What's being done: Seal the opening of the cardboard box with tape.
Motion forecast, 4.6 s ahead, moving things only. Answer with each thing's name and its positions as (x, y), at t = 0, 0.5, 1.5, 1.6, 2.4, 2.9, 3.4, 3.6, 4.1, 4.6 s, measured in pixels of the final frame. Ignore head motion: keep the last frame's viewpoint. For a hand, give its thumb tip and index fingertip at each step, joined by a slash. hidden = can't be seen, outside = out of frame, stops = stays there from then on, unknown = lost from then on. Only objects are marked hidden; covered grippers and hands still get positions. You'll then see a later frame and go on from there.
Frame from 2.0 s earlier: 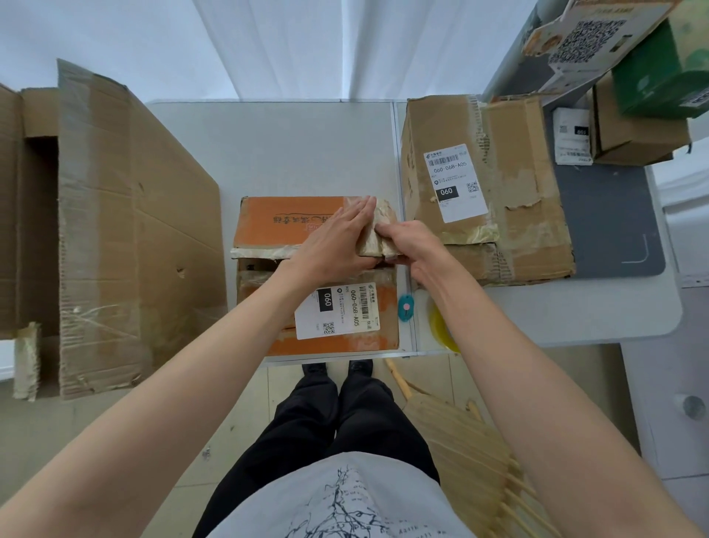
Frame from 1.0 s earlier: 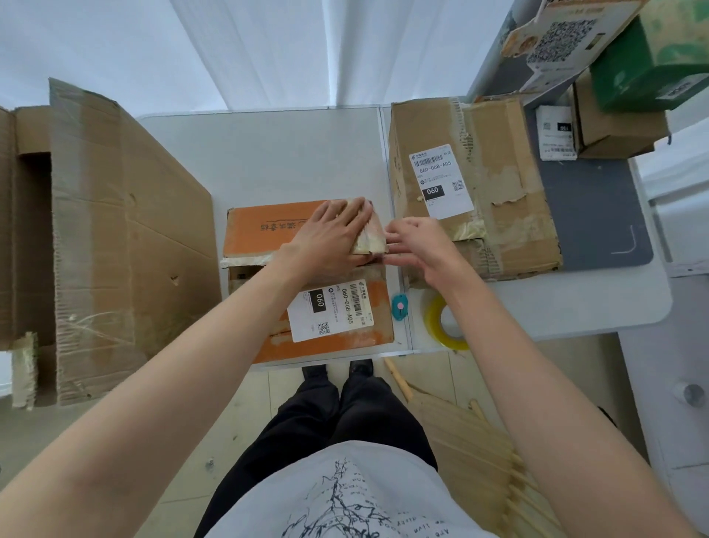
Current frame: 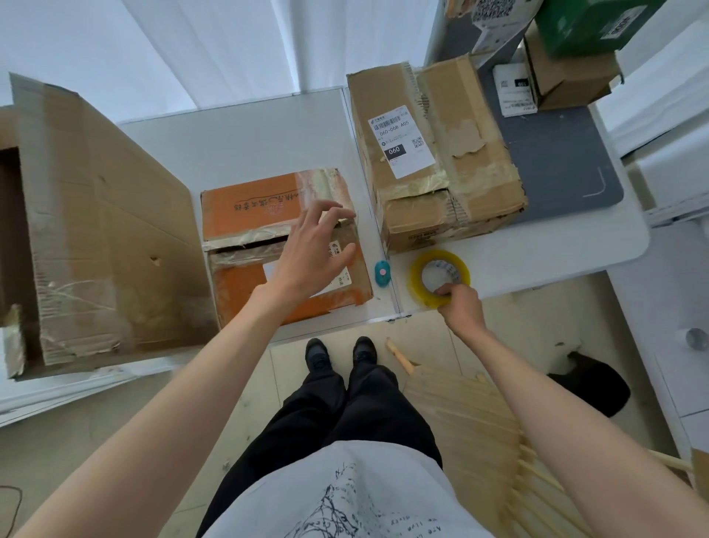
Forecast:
yellow tape roll: (439, 277) (413, 266) (390, 240) (390, 238) (380, 241) (384, 239) (383, 232) (368, 230) (367, 227) (375, 229)
left hand: (353, 244)/(351, 218) (397, 285)/(387, 217) (383, 255)/(372, 219) (380, 251)/(370, 233) (379, 246)/(371, 227) (378, 247)/(383, 223) (376, 225)/(364, 190) (382, 195)/(370, 169) (381, 198)/(373, 183) (384, 216)/(371, 188)
right hand: (451, 309)/(438, 292) (419, 304)/(422, 280) (393, 280)/(398, 261) (393, 278)/(398, 259) (386, 267)/(388, 253) (386, 247)/(387, 242) (386, 254)/(388, 242) (376, 263)/(379, 246) (374, 260)/(376, 246) (381, 273)/(386, 256)

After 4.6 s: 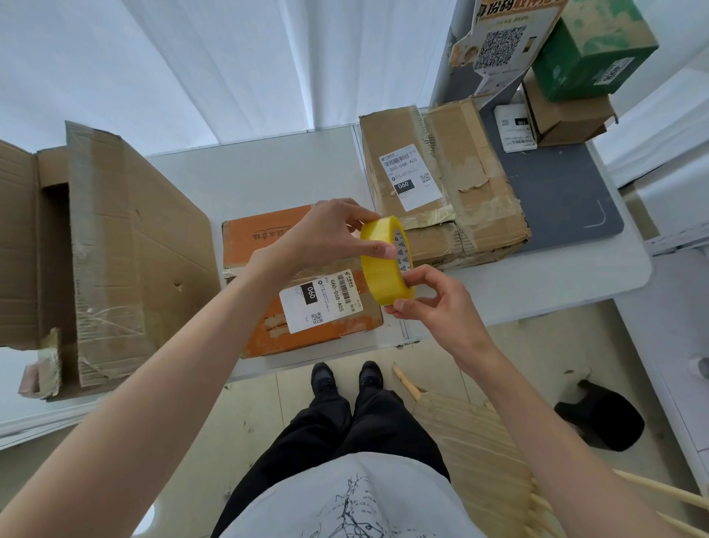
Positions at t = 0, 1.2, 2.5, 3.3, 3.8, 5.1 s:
yellow tape roll: (388, 261) (400, 263) (409, 265) (382, 277) (344, 255) (323, 250)
left hand: (398, 250)/(384, 222) (399, 240)/(392, 213) (378, 240)/(383, 240) (322, 220)/(324, 215) (235, 251)/(236, 250) (219, 288)/(220, 286)
right hand: (394, 302)/(398, 285) (389, 302)/(406, 292) (394, 300)/(410, 291) (381, 281)/(395, 285) (339, 274)/(347, 246) (335, 262)/(329, 238)

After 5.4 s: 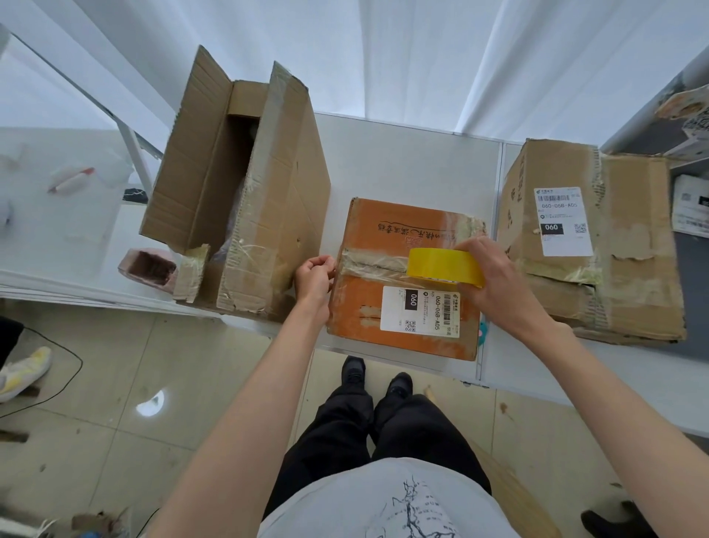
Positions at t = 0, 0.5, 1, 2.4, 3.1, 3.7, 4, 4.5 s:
orange cardboard box: (409, 275) (409, 275) (409, 275) (409, 275) (408, 275) (409, 275) (409, 275) (393, 273)
yellow tape roll: (445, 267) (443, 263) (444, 263) (440, 256) (484, 265) (485, 264) (476, 260) (456, 272)
left hand: (329, 262)/(332, 261) (333, 265)/(343, 267) (336, 254)/(353, 263) (373, 289)/(367, 256) (387, 305)/(376, 256) (405, 312)/(402, 263) (419, 312)/(404, 263) (427, 313)/(406, 264)
right hand: (453, 281)/(453, 256) (451, 278)/(452, 252) (452, 276)/(453, 250) (455, 267)/(465, 229) (511, 268)/(502, 243) (507, 275)/(508, 245) (493, 274)/(504, 257) (464, 283)/(479, 268)

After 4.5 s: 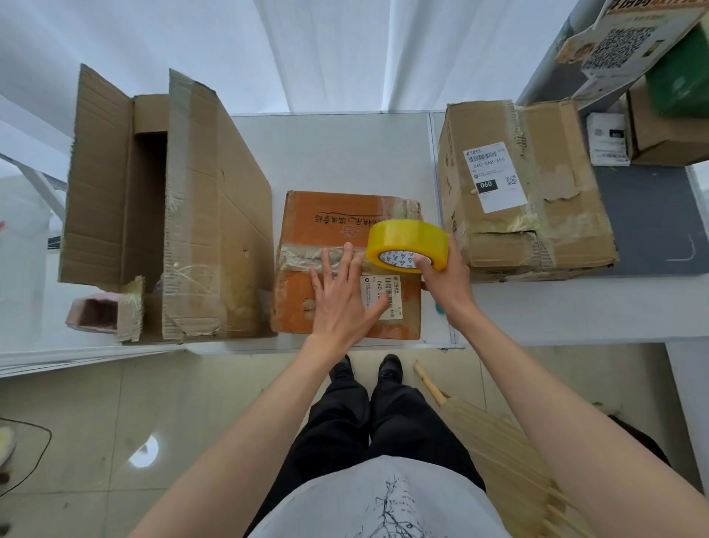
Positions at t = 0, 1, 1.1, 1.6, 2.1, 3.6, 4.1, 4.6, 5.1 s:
yellow tape roll: (408, 246) (452, 258) (453, 257) (455, 262) (453, 279) (448, 314) stops
small teal box cutter: (440, 307) (440, 307) (440, 307) (440, 307) (440, 307) (440, 307) (446, 296) (485, 296) (472, 310)
left hand: (389, 293)/(360, 250) (391, 303)/(355, 249) (393, 302)/(355, 248) (428, 306)/(384, 244) (416, 327)/(387, 256) (403, 331)/(414, 274) (403, 331)/(415, 274) (404, 332)/(410, 266) (437, 338)/(443, 345)
right hand: (417, 255)/(428, 238) (470, 262)/(474, 250) (472, 261)/(474, 248) (462, 270)/(477, 251) (461, 286)/(470, 275) (467, 339)/(462, 308) (439, 299)/(438, 289) (483, 299)/(487, 290) (462, 307)/(457, 301)

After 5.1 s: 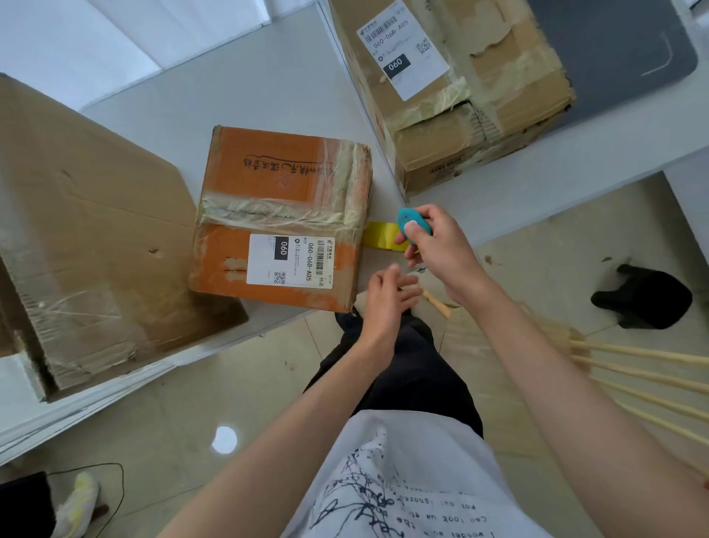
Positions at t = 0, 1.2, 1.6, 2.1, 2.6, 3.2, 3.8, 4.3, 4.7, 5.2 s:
small teal box cutter: (413, 223) (383, 231) (384, 235) (379, 238) (381, 243) (414, 229) (386, 204) (383, 206) (379, 206) (390, 209)
left hand: (396, 266)/(407, 269) (387, 246)/(404, 236) (386, 245)/(404, 235) (384, 248)/(401, 246) (387, 248)/(402, 238) (395, 255)/(394, 248) (391, 237)/(396, 232) (397, 238)/(400, 233) (402, 242)/(404, 238) (408, 247)/(411, 238)
right hand: (410, 223)/(405, 217) (378, 224)/(387, 224) (379, 228)/(388, 226) (376, 231)/(384, 230) (375, 241)/(383, 241) (404, 229)/(411, 230) (369, 218)/(369, 209) (369, 222)/(367, 215) (361, 227)/(369, 211) (368, 223)/(389, 205)

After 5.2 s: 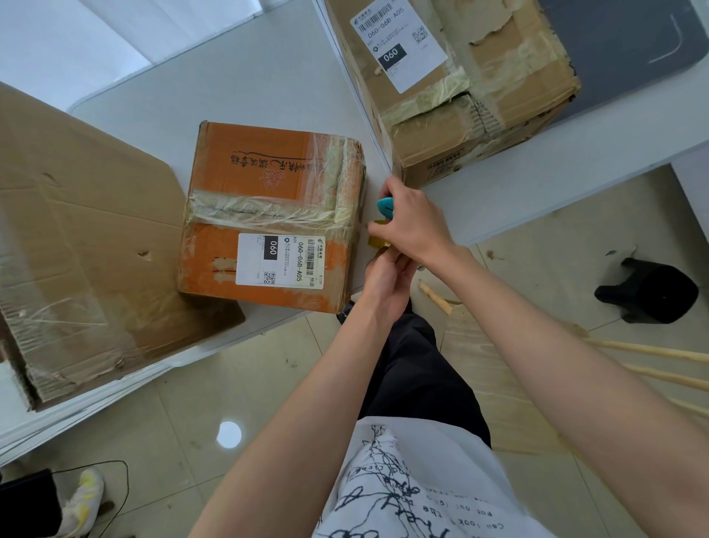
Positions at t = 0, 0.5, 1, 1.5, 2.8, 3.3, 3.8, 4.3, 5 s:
yellow tape roll: (390, 238) (411, 241) (416, 235) (398, 212) (401, 213) (416, 224) (422, 235) (422, 220) (419, 221)
small teal box cutter: (385, 207) (450, 211) (457, 203) stops
left hand: (405, 246)/(409, 236) (413, 242)/(413, 237) (429, 238)/(423, 236) (403, 234)/(361, 162) (383, 178)/(383, 182) (399, 202)/(383, 184) (305, 224)/(311, 201) (331, 242)/(297, 204) (349, 256)/(296, 201)
right hand: (364, 222)/(385, 203) (446, 215)/(457, 203) (463, 214)/(457, 210) (403, 223)/(391, 219) (385, 241)/(395, 214) (395, 255)/(408, 228) (396, 260)/(405, 247) (395, 243)/(402, 221) (348, 228)/(354, 231)

